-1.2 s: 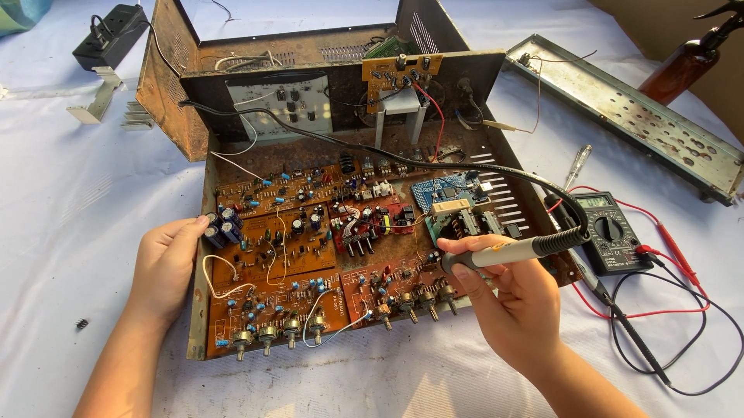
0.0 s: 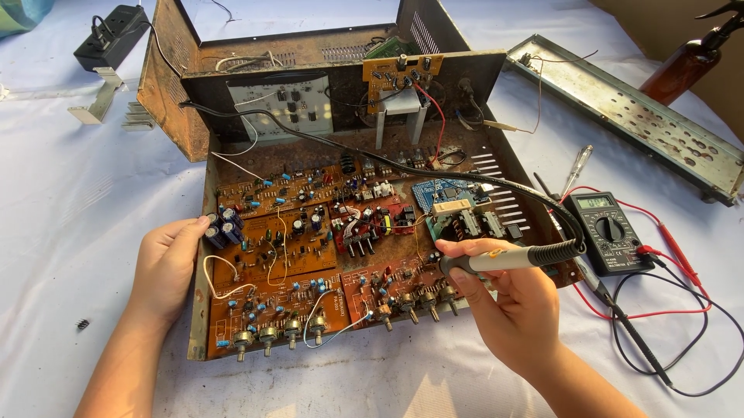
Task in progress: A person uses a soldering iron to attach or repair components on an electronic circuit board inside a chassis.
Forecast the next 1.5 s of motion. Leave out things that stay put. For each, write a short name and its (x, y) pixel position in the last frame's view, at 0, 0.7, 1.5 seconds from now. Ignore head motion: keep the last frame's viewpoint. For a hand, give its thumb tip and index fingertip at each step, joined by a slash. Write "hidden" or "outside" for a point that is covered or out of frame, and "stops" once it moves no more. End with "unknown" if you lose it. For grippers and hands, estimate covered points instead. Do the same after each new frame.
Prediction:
gray and white soldering iron: (502, 260) (507, 270) (486, 294)
right hand: (461, 274)/(466, 257) (463, 283)/(471, 265) (442, 298)/(448, 283)

